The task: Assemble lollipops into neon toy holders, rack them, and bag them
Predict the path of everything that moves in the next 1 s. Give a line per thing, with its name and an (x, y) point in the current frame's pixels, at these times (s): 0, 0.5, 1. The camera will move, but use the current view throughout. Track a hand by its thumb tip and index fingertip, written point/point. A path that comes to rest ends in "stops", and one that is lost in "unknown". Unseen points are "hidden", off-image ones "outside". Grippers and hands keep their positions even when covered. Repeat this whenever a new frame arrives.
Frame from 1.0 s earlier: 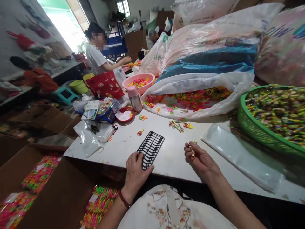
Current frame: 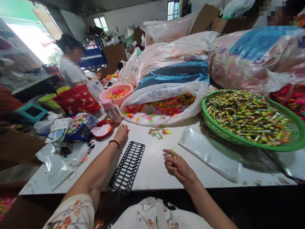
left hand: (128, 131)/(130, 130) (169, 135)/(170, 133) (165, 142)/(167, 142)
right hand: (167, 157)/(165, 151) (168, 156)/(166, 157) (168, 158)/(168, 159)

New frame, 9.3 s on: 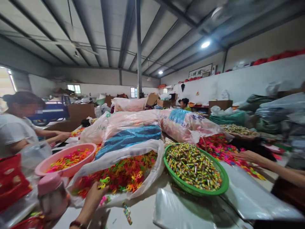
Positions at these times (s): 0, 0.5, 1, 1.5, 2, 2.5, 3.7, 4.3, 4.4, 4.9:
green and yellow toy holders: (104, 183) outside outside outside outside outside outside outside outside hidden
pink and green toy holders: hidden hidden hidden hidden hidden hidden (103, 202) (105, 219) (106, 220) outside
left hand: (109, 186)/(104, 188) outside outside outside outside (104, 226)/(106, 223) (104, 199)/(97, 197) (107, 205)/(103, 208) (109, 208)/(105, 213) outside

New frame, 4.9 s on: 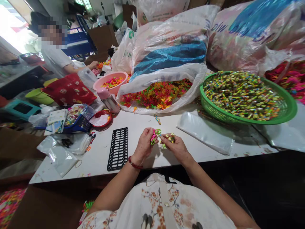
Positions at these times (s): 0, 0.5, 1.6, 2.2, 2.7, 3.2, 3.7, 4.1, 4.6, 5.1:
bunch of wrapped lollipops: (168, 138) (169, 138) (164, 123) (169, 122) (166, 129) (167, 135) (166, 138) (157, 146) (160, 141) (159, 145)
pink and green toy holders: (155, 136) (157, 140) (159, 147) stops
pink, green and orange toy holders: hidden hidden hidden (142, 108) (140, 133) (147, 133) (148, 137) (145, 137) (146, 143) (149, 146)
left hand: (155, 128)/(154, 132) (157, 130)/(156, 135) (152, 120)/(153, 123) (148, 107)/(146, 111) (138, 133)/(140, 137) (146, 134)/(146, 133) (146, 139)/(147, 138) (145, 137)/(141, 131) (145, 139)/(143, 136) (148, 137)/(147, 141)
right hand: (161, 138)/(160, 137) (161, 139)/(164, 146) (165, 125)/(163, 125) (164, 124)/(166, 125) (159, 131)/(165, 136) (160, 136)/(161, 134) (159, 140)/(160, 138) (151, 150)/(149, 147) (154, 143)/(155, 144) (152, 145)/(153, 148)

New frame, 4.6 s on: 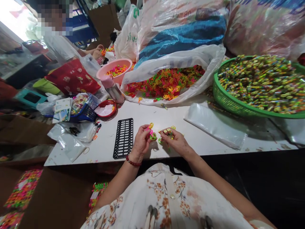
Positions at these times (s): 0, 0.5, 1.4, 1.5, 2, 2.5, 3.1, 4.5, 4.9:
bunch of wrapped lollipops: (167, 133) (166, 136) (177, 133) (181, 131) (184, 134) (171, 136) (172, 141) (167, 136) (182, 128)
pink, green and orange toy holders: (152, 134) (155, 137) (181, 125) stops
orange and yellow toy holders: hidden hidden hidden hidden (167, 95) (142, 103) (138, 101) (164, 148) (164, 145)
left hand: (152, 130)/(149, 127) (154, 128)/(153, 132) (159, 118)/(159, 121) (160, 111)/(161, 113) (165, 98)/(164, 96) (138, 103)/(140, 99) (143, 97)/(144, 93) (158, 128)/(157, 129) (165, 146)/(159, 146)
right hand: (161, 134)/(162, 135) (158, 136)/(160, 140) (172, 134)/(169, 132) (179, 132)/(175, 127) (178, 133)/(176, 132) (165, 137)/(165, 139) (166, 138)/(164, 138) (163, 136)/(162, 136) (177, 128)/(176, 129)

